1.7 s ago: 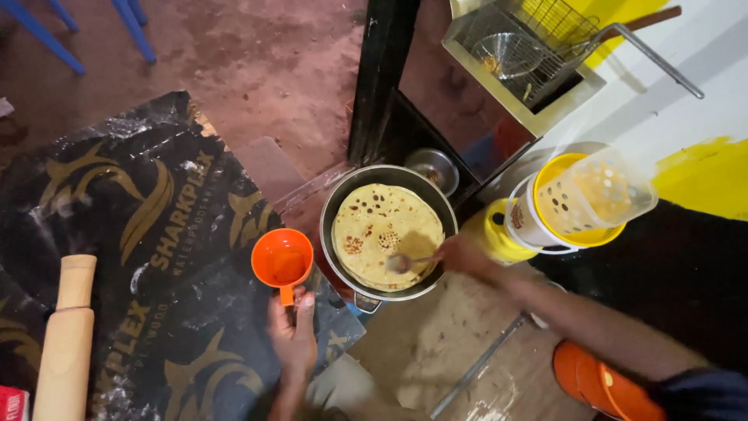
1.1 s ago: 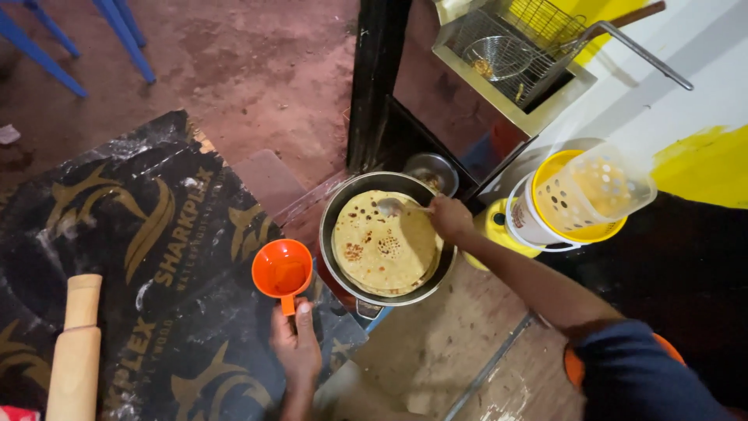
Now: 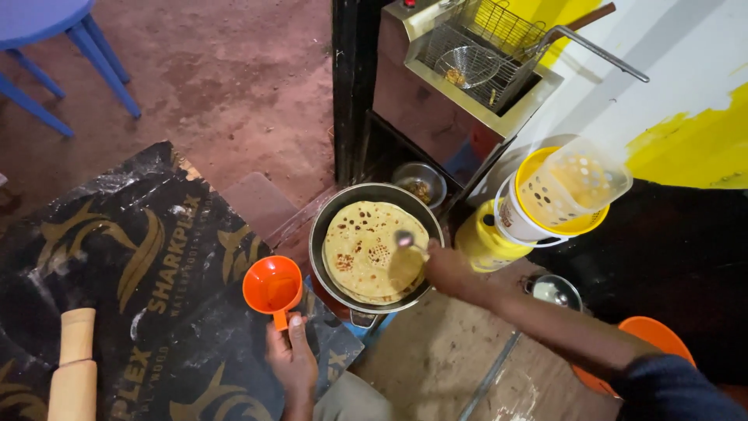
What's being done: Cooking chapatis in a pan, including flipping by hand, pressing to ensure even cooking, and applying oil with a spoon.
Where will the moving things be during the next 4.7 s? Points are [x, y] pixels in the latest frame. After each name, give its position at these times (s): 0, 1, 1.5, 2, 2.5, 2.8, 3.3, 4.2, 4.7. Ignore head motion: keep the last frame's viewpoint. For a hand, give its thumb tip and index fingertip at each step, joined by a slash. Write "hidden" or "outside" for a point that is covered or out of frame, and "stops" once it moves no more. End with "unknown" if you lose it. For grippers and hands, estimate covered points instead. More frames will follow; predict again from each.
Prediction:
orange plastic cup: [273, 287] [245, 292] stops
metal spoon: [413, 246] [434, 250] [443, 257] [445, 261] [437, 269] [432, 272] [429, 275] [432, 251] [427, 243]
left hand: [294, 319]/[295, 317] [251, 333]/[248, 325] [336, 335]/[336, 345] [338, 336]/[338, 345] [338, 335]/[339, 347] [339, 336]/[339, 346] [338, 334]/[340, 344] [337, 335]/[338, 344] [390, 319]/[389, 324]
right hand: [433, 263]/[426, 252] [461, 263]/[464, 270] [473, 283]/[468, 278] [472, 293]/[468, 284] [465, 299]/[460, 289] [461, 300]/[456, 288] [448, 302]/[444, 297] [444, 260]/[444, 259] [440, 257]/[434, 258]

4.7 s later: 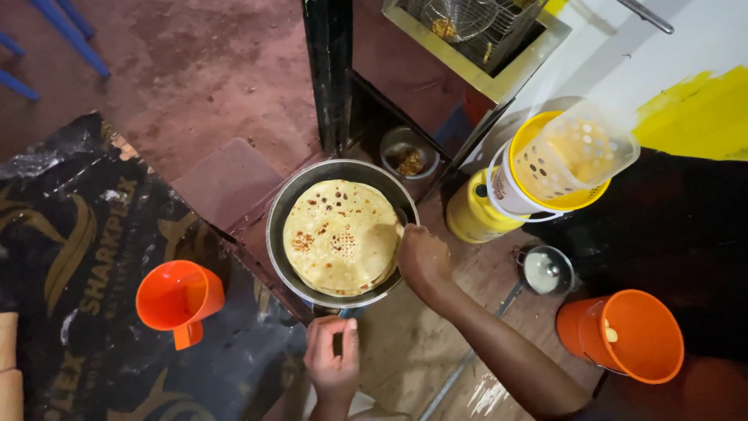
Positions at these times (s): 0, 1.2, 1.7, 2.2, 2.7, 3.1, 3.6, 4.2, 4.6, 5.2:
metal spoon: [401, 228] [407, 218] [405, 218] [388, 219] [391, 253] [376, 274] [374, 289] [384, 244] [398, 248] [395, 251]
dark-spotted chapati stack: [341, 237] [341, 237] [341, 235] [352, 188] hidden hidden hidden hidden hidden hidden
left hand: [348, 322]/[349, 327] [360, 249]/[364, 236] [360, 227]/[365, 213] [354, 221]/[344, 197] [312, 345]/[304, 337] [316, 353]/[316, 347] [315, 350]/[315, 345] [354, 251]/[347, 237] [334, 238]/[329, 236] [356, 234]/[354, 232]
right hand: [414, 244]/[410, 244] [427, 215]/[423, 216] [407, 231]/[416, 231] [396, 230]/[386, 217] [408, 281]/[402, 266] [396, 311]/[388, 287] [401, 282]/[407, 283] [402, 246]/[396, 246] [419, 255]/[410, 255] [402, 259]/[396, 254]

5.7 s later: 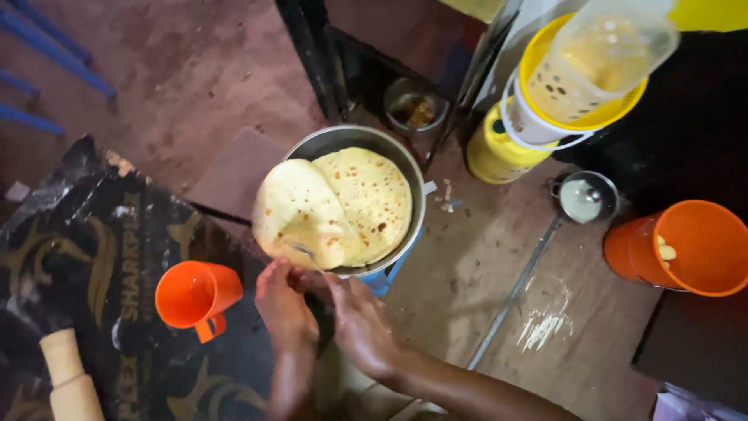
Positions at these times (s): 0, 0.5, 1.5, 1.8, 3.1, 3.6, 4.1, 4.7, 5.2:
metal spoon: [311, 257] [388, 258] [413, 213] [390, 226] [414, 184] [373, 188] [426, 200] [401, 182] [303, 254]
pale lightly browned chapati: [302, 216] [299, 218] [343, 202] [331, 201] [345, 206] [340, 210] [340, 210] [342, 205] [335, 203]
left hand: [285, 259]/[285, 260] [277, 268]/[297, 269] [381, 209]/[376, 202] [355, 208]/[357, 221] [362, 195]/[351, 189] [358, 190]/[340, 191] [354, 195]/[338, 195] [379, 171]/[362, 170] [331, 265]/[350, 256]
right hand: [345, 313]/[331, 272] [422, 263]/[408, 261] [430, 227]/[418, 221] [416, 250]/[402, 248] [437, 192]/[426, 194] [419, 186]/[408, 186] [453, 206]/[445, 206] [415, 182]/[407, 181] [358, 237]/[351, 238]

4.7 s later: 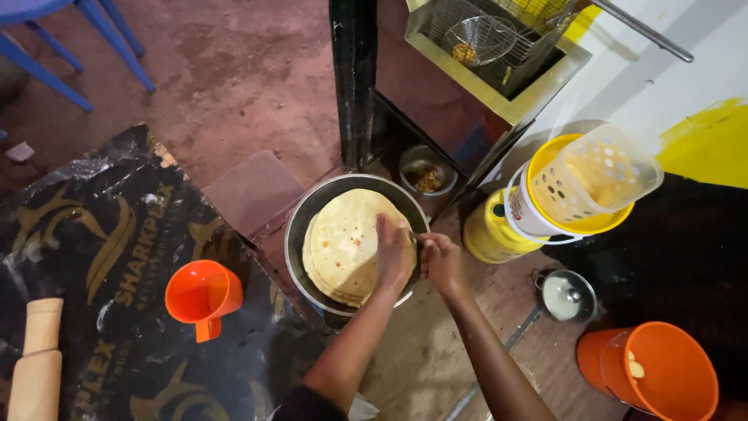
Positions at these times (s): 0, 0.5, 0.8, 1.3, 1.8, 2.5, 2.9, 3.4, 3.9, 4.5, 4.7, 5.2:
metal spoon: [415, 236] [317, 279] [266, 324] [272, 316] [276, 312] [276, 310] [269, 313] [446, 267] [494, 294] [430, 256] [423, 261] [420, 283]
pale lightly browned chapati: [359, 243] [359, 239] [360, 246] [347, 246] [357, 243] [368, 245] [344, 259] [359, 249] [360, 245] [351, 251] [354, 244] [358, 244]
left hand: [401, 221]/[383, 216] [341, 295]/[359, 291] [285, 338]/[303, 342] [284, 330]/[305, 330] [289, 330]/[307, 326] [291, 329]/[309, 328] [290, 327]/[311, 321] [389, 245]/[360, 243] [392, 271]/[382, 218] [344, 310]/[348, 301] [376, 270]/[377, 260] [415, 251]/[412, 252]
right hand: [428, 239]/[420, 237] [374, 275]/[365, 275] [354, 288]/[324, 247] [360, 273]/[330, 240] [324, 231]/[367, 219] [343, 273]/[348, 237] [346, 233]/[357, 214] [448, 312]/[439, 309] [493, 340]/[483, 337] [443, 285]/[438, 272] [432, 284]/[428, 271] [434, 293]/[422, 285]

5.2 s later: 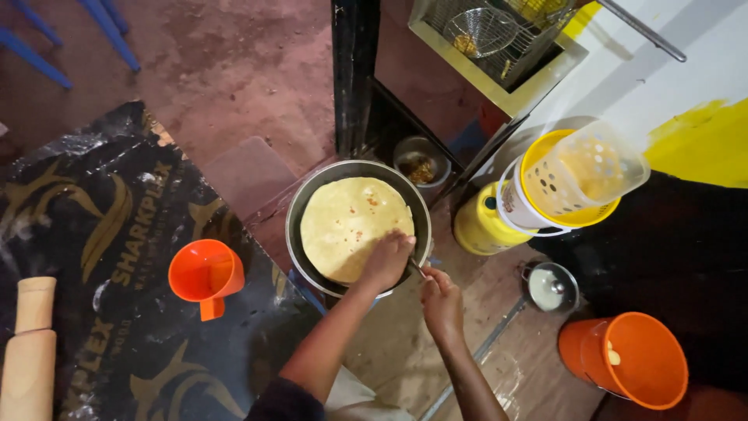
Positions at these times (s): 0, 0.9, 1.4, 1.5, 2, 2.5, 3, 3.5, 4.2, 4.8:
orange plastic cup: [206, 271] [206, 271] [266, 255] [289, 249] [308, 243] [225, 277] [228, 274] stops
metal spoon: [417, 267] [315, 275] [283, 261] [305, 254] [378, 223] [369, 257] [386, 247] [396, 233] [370, 199] [415, 244]
left hand: [413, 236]/[410, 237] [208, 309]/[220, 314] [277, 292]/[293, 294] [299, 285]/[312, 288] [312, 276]/[323, 273] [235, 313]/[253, 308] [259, 317]/[246, 305] [259, 315]/[247, 306] stops
right hand: [431, 277]/[420, 269] [365, 308]/[361, 297] [315, 260]/[311, 265] [339, 256]/[336, 256] [415, 244]/[405, 236] [406, 248]/[397, 250] [427, 227]/[416, 231] [428, 223]/[430, 222] [395, 219]/[395, 223] [439, 238]/[447, 243]

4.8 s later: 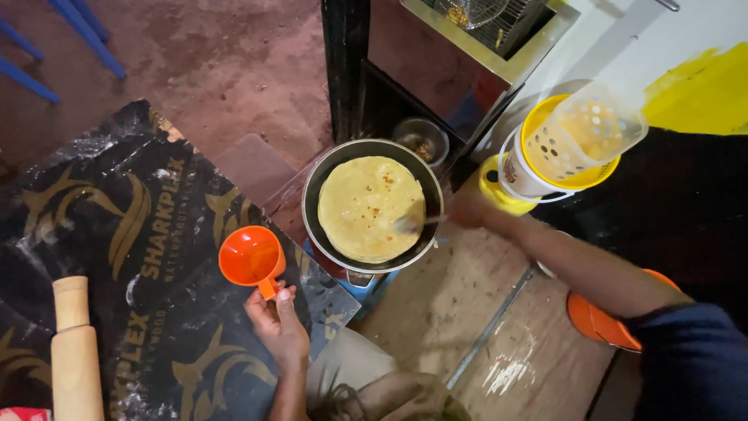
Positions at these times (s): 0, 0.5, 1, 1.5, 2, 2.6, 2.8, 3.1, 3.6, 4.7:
metal spoon: [423, 222] [420, 189] [438, 207] [429, 224] [438, 210] [437, 215] [426, 206] [430, 221] [426, 225] [427, 230]
left hand: [281, 293]/[267, 287] [279, 294]/[265, 288] [279, 295]/[265, 288] [287, 295]/[263, 294] [292, 296]/[264, 295] [286, 304]/[262, 306] [279, 320]/[256, 322] [332, 310]/[324, 308] [391, 244]/[395, 239] [376, 218]/[382, 208]
right hand: [447, 214]/[454, 218] [431, 210]/[435, 212] [452, 216]/[460, 229] [444, 254]/[438, 250] [456, 235]/[454, 234] [446, 235]/[443, 235] [437, 221]/[434, 219] [439, 235]/[432, 241] [432, 232]/[434, 238] [440, 231]/[436, 231]

